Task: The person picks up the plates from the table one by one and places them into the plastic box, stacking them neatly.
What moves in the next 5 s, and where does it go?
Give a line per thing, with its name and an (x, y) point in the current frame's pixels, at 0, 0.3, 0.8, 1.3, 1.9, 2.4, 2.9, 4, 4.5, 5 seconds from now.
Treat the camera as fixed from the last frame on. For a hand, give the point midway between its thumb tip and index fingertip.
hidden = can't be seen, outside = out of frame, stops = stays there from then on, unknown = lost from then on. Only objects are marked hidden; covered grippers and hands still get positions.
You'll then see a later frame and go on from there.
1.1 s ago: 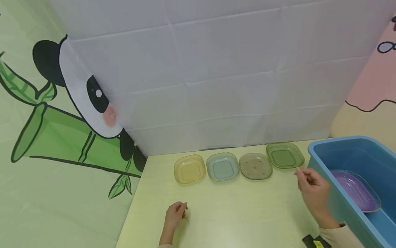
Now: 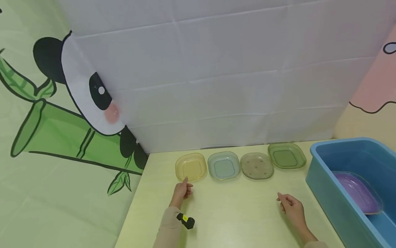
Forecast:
yellow translucent plate: (191, 167) (191, 167) (190, 170) (191, 167) (213, 174) (235, 197) (244, 207) (242, 210) (242, 206) (246, 199)
left hand: (185, 181) (186, 180) (182, 184) (180, 182) (190, 184) (204, 194) (212, 201) (211, 203) (209, 201) (204, 205)
right hand: (271, 195) (269, 198) (272, 209) (268, 212) (266, 211) (264, 211) (263, 215) (258, 219) (258, 218) (264, 211)

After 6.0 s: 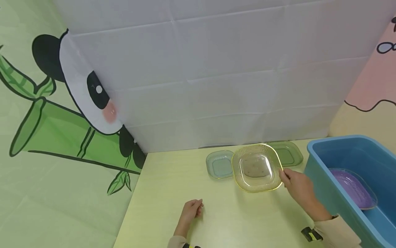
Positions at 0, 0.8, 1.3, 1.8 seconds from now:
yellow translucent plate: (257, 167) (281, 154) (316, 155) (339, 152)
left hand: (197, 202) (189, 201) stops
right hand: (277, 177) (307, 165) (342, 167) (367, 160)

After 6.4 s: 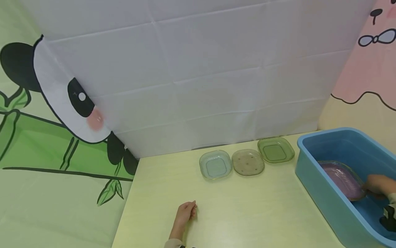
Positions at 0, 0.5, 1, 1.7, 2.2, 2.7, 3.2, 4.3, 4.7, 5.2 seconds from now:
left hand: (191, 203) (190, 204) (189, 200) (185, 200) (191, 198) (196, 201) (201, 196) (202, 182) stops

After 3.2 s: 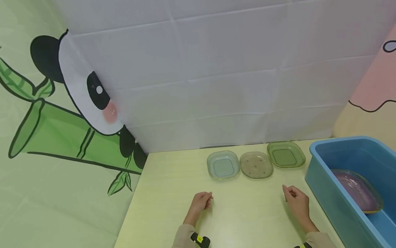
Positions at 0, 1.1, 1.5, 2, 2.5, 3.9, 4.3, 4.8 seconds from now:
light blue translucent plate: (223, 165) (223, 165) (223, 165) (223, 165) (224, 165) (226, 172) (228, 183) (238, 186)
left hand: (207, 195) (209, 181) (209, 178) (210, 179) (210, 178) (210, 191) (213, 203) (221, 205)
right hand: (278, 190) (276, 195) (273, 198) (271, 203) (271, 205) (269, 206) (265, 204) (256, 201)

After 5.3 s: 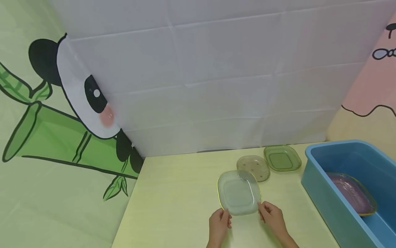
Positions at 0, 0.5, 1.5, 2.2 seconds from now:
light blue translucent plate: (239, 193) (240, 194) (253, 177) (275, 149)
left hand: (224, 212) (225, 213) (204, 205) (197, 205)
right hand: (253, 206) (255, 208) (268, 192) (293, 168)

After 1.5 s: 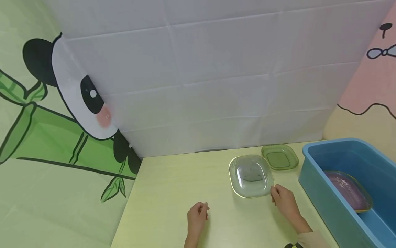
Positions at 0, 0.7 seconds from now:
light blue translucent plate: (251, 176) (273, 148)
right hand: (266, 191) (291, 166)

